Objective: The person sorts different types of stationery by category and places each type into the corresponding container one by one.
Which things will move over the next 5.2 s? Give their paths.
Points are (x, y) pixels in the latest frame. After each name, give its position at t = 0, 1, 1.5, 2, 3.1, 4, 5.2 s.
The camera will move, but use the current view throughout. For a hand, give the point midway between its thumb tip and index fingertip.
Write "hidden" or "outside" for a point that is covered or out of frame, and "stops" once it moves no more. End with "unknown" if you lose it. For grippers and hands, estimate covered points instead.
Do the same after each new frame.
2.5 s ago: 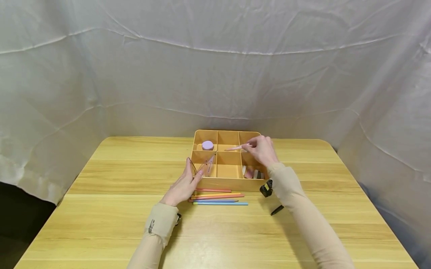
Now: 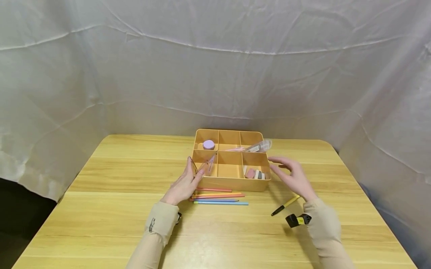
yellow and black pen: (286, 205) (286, 205) (286, 205) (286, 205) (286, 202) (292, 201) (293, 176)

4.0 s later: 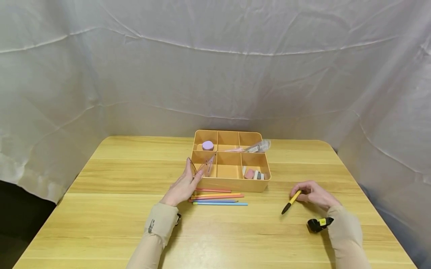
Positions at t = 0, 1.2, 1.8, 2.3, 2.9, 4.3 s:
yellow and black pen: (292, 201) (292, 177) (292, 170) (297, 155) (282, 144) (256, 140)
right hand: (294, 198) (296, 187) (300, 178) (308, 164) (297, 150) (262, 138)

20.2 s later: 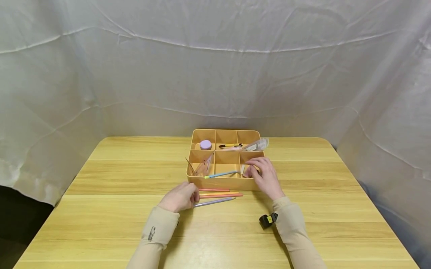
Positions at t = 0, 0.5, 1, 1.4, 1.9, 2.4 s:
purple pencil: (212, 203) (211, 204) (212, 201) (214, 195) (219, 186) (221, 176)
left hand: (193, 203) (191, 207) (193, 206) (195, 206) (204, 202) (209, 193)

